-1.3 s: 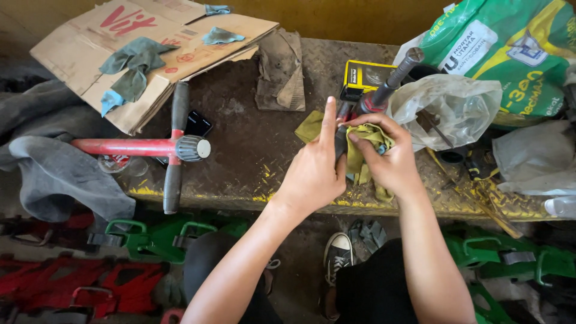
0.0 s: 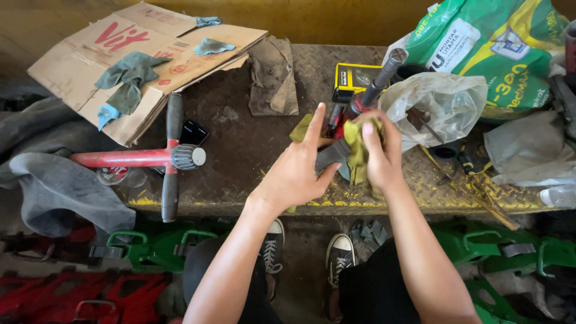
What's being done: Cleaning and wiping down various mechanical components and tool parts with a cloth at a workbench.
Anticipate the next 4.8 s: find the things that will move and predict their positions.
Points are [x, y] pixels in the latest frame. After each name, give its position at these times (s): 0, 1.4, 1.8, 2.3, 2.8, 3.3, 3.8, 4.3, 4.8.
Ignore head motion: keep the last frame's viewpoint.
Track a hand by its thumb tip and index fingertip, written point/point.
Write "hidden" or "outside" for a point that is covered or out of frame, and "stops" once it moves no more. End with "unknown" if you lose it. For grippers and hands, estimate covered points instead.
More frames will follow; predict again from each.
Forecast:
black toothed metal rack bar: [331, 155] [316, 141] [310, 144] [305, 140] [318, 125] [315, 131] [298, 131] [310, 136] [271, 138]
yellow-green wiping cloth: [359, 144] [328, 146] [333, 140] [327, 136] [338, 137] [342, 130] [321, 135] [325, 135] [331, 134]
left hand: [335, 167]/[317, 101] [319, 135]/[303, 109] [322, 134]/[304, 108] [305, 123]/[291, 110] [322, 133]/[311, 118] [319, 137]/[304, 128] [315, 130]/[299, 123] [328, 141]/[324, 124] [200, 127]/[233, 101]
right hand: [366, 124]/[356, 122] [336, 135]/[323, 130] [348, 143]/[334, 128] [319, 150]/[327, 143] [345, 121]/[334, 123] [339, 131]/[333, 124] [312, 145]/[309, 135] [328, 141]/[311, 132] [338, 142]/[327, 122]

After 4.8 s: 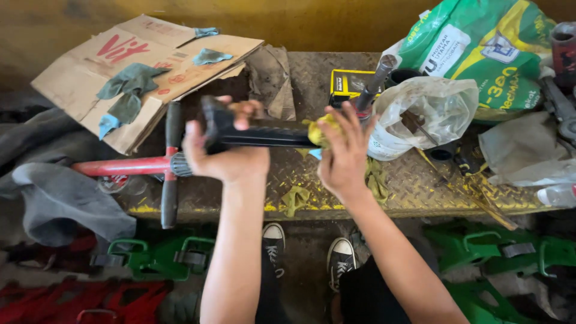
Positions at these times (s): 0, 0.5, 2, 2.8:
black toothed metal rack bar: [263, 135] [262, 134] [315, 206] [316, 204]
yellow-green wiping cloth: [322, 131] [354, 135] [352, 154] [324, 155]
left hand: [192, 124]/[225, 98] [148, 127]/[200, 99] [319, 130]/[359, 136] [309, 126]/[328, 122]
right hand: [330, 138]/[318, 118] [361, 140]/[349, 130] [348, 151]/[366, 120] [326, 149]/[315, 120]

